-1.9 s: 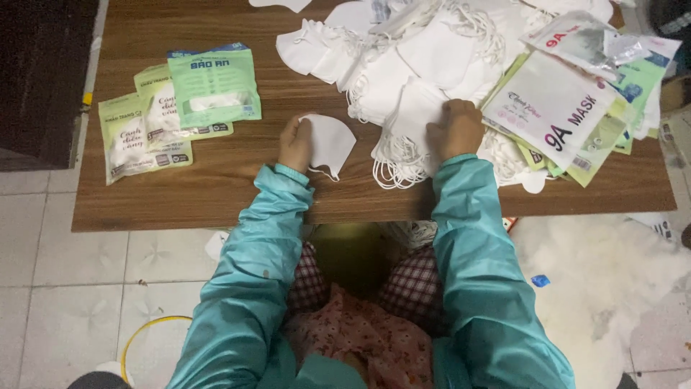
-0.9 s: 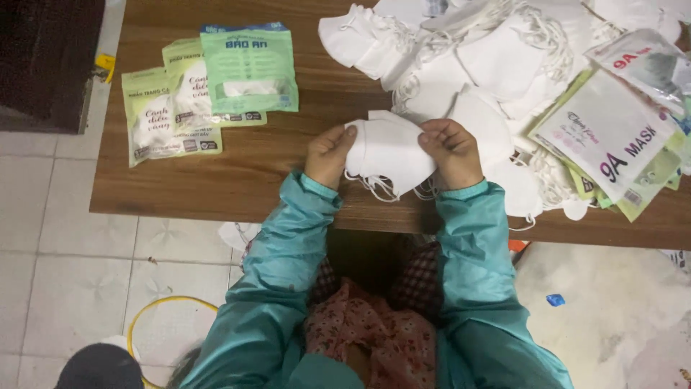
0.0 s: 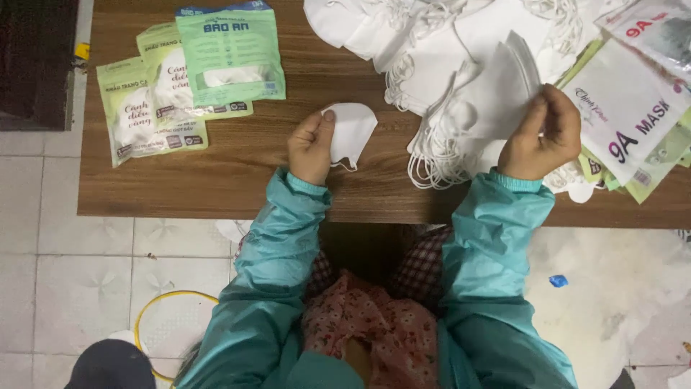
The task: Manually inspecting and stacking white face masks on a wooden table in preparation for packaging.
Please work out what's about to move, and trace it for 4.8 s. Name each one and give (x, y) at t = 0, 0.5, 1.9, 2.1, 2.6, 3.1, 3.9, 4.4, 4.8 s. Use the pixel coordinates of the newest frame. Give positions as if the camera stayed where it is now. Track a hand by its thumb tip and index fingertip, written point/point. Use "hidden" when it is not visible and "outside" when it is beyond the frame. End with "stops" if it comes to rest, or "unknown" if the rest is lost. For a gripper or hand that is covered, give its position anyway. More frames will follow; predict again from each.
stack of white face masks: (350, 131) (352, 133) (363, 148) (363, 140) (362, 140) (367, 152) stops
white face mask: (518, 76) (489, 96) (371, 145) hidden hidden hidden hidden hidden hidden
white face mask: hidden hidden hidden hidden (445, 142) (386, 165) hidden hidden hidden
left hand: (331, 115)/(339, 111) (333, 119)/(337, 111) (342, 119)/(350, 114) (337, 119)/(344, 113) (337, 119)/(342, 114) (356, 133)/(363, 125) (349, 129)/(355, 119) stops
right hand: (544, 100)/(547, 87) (524, 109)/(534, 104) (397, 126)/(396, 125) (452, 115)/(459, 102) (466, 136)/(474, 129) (395, 149)/(400, 140) (478, 119)/(501, 93) (471, 122)/(493, 100) (480, 118)/(494, 105)

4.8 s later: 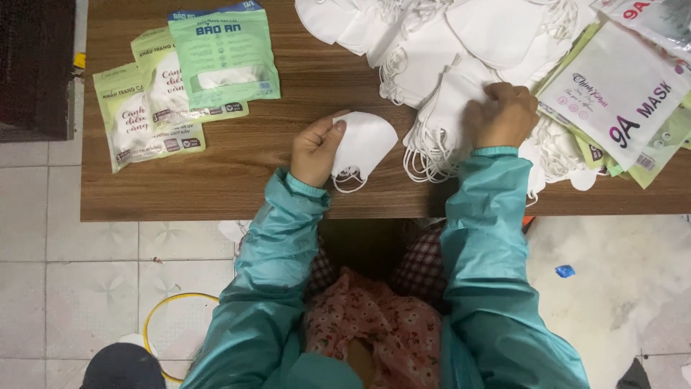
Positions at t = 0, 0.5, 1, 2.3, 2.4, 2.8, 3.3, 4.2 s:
white face mask: (458, 97) (422, 126) (379, 149) hidden hidden hidden hidden hidden
right hand: (475, 105)/(489, 91) (438, 102)/(445, 94) (389, 130)/(395, 123) (477, 105)/(487, 93) (477, 104)/(487, 93) (475, 103)/(484, 96) stops

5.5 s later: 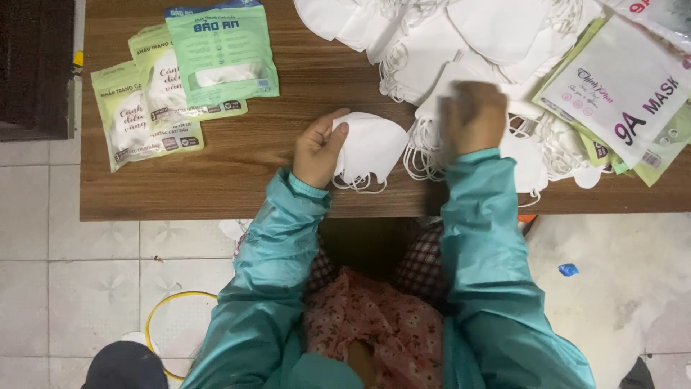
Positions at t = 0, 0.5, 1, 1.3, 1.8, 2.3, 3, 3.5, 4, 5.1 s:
white face mask: hidden (449, 97) (448, 95) (450, 93) (450, 96) (452, 97) (452, 97) (452, 88) (392, 156) (375, 152)
right hand: (445, 98)/(453, 82) (460, 111)/(484, 88) (475, 96)/(485, 89) (479, 83)/(486, 80) (473, 102)/(492, 69) (473, 107)/(489, 86) (467, 110)/(483, 96) (488, 82)/(491, 81) (393, 148)/(388, 143) (380, 132)/(384, 126)

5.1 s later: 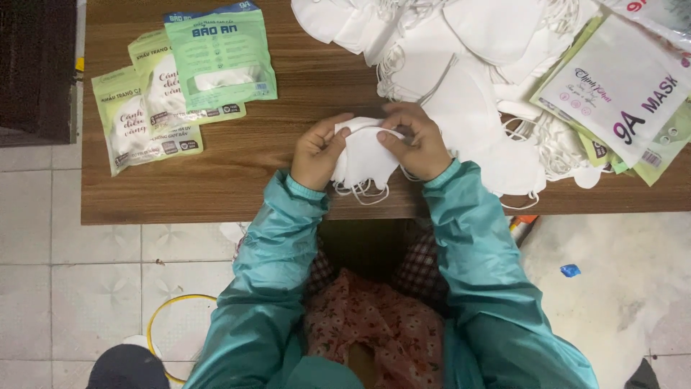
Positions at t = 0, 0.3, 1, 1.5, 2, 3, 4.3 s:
stack of white face masks: (367, 153) (367, 154) (354, 123) (356, 127) (353, 128) (363, 138) (364, 149)
white face mask: (464, 99) (464, 99) (464, 99) (464, 99) (422, 121) hidden hidden
white face mask: hidden hidden hidden hidden hidden (454, 93) (374, 151)
left hand: (348, 130)/(351, 114) (345, 128)/(346, 102) (334, 116)/(335, 104) (339, 119)/(341, 108) (343, 123)/(343, 111) (347, 125)/(352, 122) (360, 135)/(363, 133)
right hand: (377, 133)/(382, 127) (374, 132)/(379, 126) (468, 112)/(487, 87) (470, 108)/(485, 93) (446, 99)/(452, 96) (466, 111)/(489, 86) (374, 144)/(385, 129)

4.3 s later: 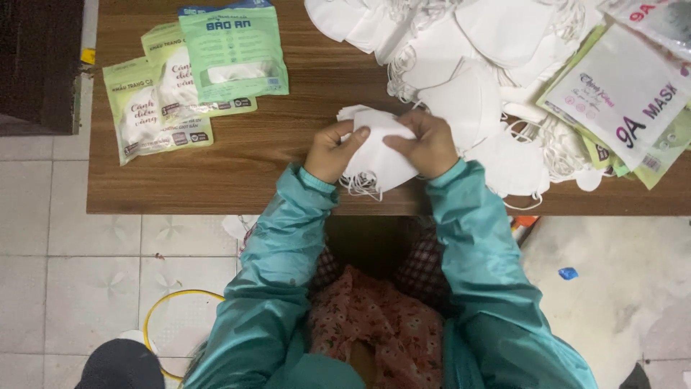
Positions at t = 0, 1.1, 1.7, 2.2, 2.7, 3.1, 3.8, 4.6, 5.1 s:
stack of white face masks: (373, 146) (376, 150) (385, 143) (376, 138) (367, 132) (373, 140) stops
white face mask: (466, 100) (466, 100) (466, 100) (466, 100) (444, 105) (386, 146) hidden hidden hidden
left hand: (370, 131)/(373, 130) (366, 134)/(370, 136) (369, 125)/(371, 125) (358, 122)/(361, 122) (349, 117)/(352, 115) (363, 123)/(367, 122) stops
right hand: (382, 141)/(393, 127) (465, 132)/(473, 149) (506, 101)/(517, 88) (459, 117)/(485, 95) (457, 100)/(461, 93) (392, 134)/(399, 130) (438, 109)/(441, 102) (483, 105)/(493, 92) (463, 116)/(474, 105)

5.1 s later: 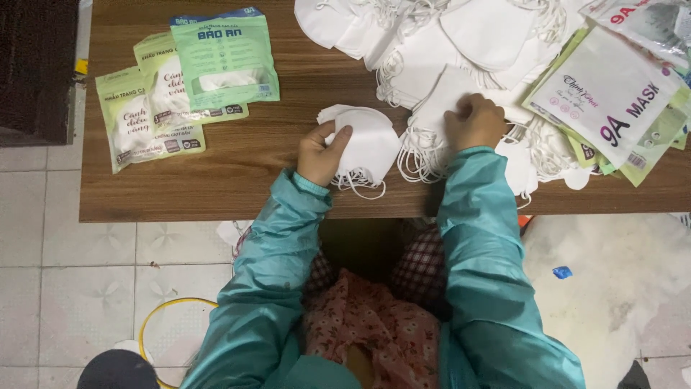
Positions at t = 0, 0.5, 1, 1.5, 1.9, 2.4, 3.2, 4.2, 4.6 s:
white face mask: (443, 102) (443, 102) (411, 135) (378, 151) hidden hidden hidden hidden hidden
white face mask: hidden hidden hidden (455, 97) (455, 97) (455, 97) (439, 105) (385, 142) hidden
right hand: (452, 116)/(462, 105) (455, 115)/(469, 104) (416, 125)/(424, 112) (378, 139)/(387, 135) (415, 111)/(417, 104) (461, 112)/(481, 92) (465, 107)/(478, 91) (398, 119)/(395, 116) (430, 103)/(431, 95)

